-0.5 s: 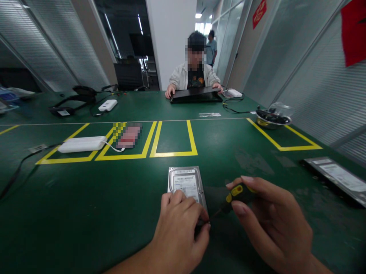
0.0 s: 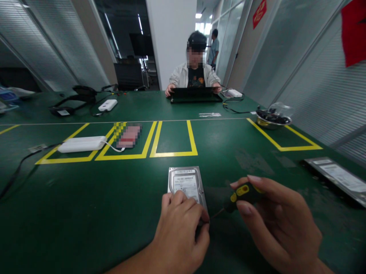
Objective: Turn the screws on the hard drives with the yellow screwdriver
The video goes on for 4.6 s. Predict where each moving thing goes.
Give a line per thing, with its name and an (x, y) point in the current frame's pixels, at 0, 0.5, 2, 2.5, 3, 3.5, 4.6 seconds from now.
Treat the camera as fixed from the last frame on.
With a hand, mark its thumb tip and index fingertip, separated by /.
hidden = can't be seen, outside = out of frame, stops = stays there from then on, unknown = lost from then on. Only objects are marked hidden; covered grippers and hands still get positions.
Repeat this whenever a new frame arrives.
yellow and black screwdriver: (237, 198) (238, 198) (237, 200) (239, 198) (237, 201) (236, 217) (230, 218)
right hand: (242, 205)/(252, 179) (241, 204)/(251, 178) (242, 208)/(252, 182) (243, 206)/(253, 179) (240, 208)/(249, 181) (246, 223)/(243, 204) (242, 224)/(233, 202)

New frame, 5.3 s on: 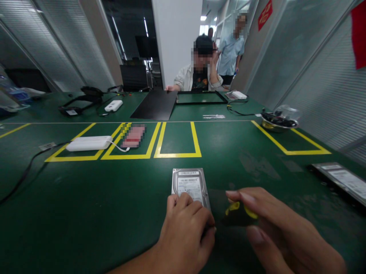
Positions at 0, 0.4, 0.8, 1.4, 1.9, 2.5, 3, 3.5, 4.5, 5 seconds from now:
yellow and black screwdriver: (236, 215) (237, 216) (236, 216) (236, 211) (234, 211) (230, 213) (231, 216) (230, 214) (228, 212) (231, 213)
right hand: (249, 226)/(241, 199) (247, 225)/(240, 196) (244, 228)/(241, 205) (253, 223)/(243, 193) (251, 223)/(238, 201) (244, 226)/(236, 203) (241, 224)/(233, 200) (241, 227)/(230, 199) (246, 224)/(229, 199) (246, 223)/(238, 206)

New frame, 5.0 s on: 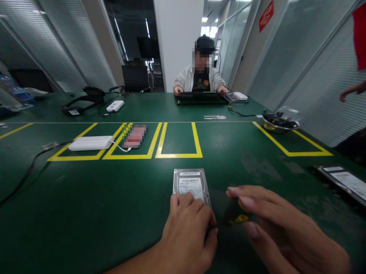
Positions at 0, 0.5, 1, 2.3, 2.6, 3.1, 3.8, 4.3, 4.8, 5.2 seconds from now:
yellow and black screwdriver: hidden hidden hidden (268, 192) (263, 192) (257, 189) (225, 181) (218, 177) (213, 173) (213, 173)
left hand: (214, 230)/(212, 227) (213, 231)/(212, 229) (215, 232)/(212, 229) (212, 231)/(213, 227) (213, 229)/(214, 227) (213, 230)/(214, 229) (214, 232)/(212, 226) (195, 209)/(194, 208) (176, 194)/(171, 202) (174, 194)/(175, 191)
right hand: (249, 223)/(242, 206) (248, 226)/(247, 208) (246, 225)/(246, 205) (282, 183)/(293, 159) (275, 184)/(286, 160) (265, 184)/(278, 162) (228, 185)/(224, 179) (224, 187)/(221, 180) (223, 187)/(220, 177) (214, 193)/(213, 178)

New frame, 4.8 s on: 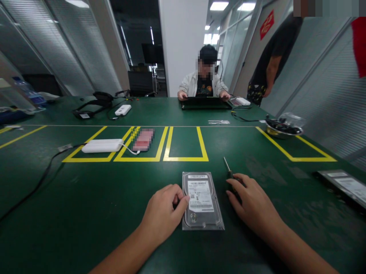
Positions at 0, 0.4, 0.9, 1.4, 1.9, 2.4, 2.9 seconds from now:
silver hard drive with white label: (201, 199) (201, 199) (203, 201) (207, 201) (208, 202) (208, 199) (216, 186)
left hand: (186, 196)/(182, 203) (185, 195)/(185, 193) (185, 197)/(187, 213) (188, 197)/(187, 215) (183, 192)/(182, 208) (183, 193)/(183, 203) (188, 203)/(185, 212)
right hand: (230, 190)/(227, 181) (223, 195)/(221, 181) (190, 210)/(194, 183) (200, 222)/(195, 194) (199, 222)/(197, 188) (202, 218)/(198, 186) (210, 200)/(210, 169)

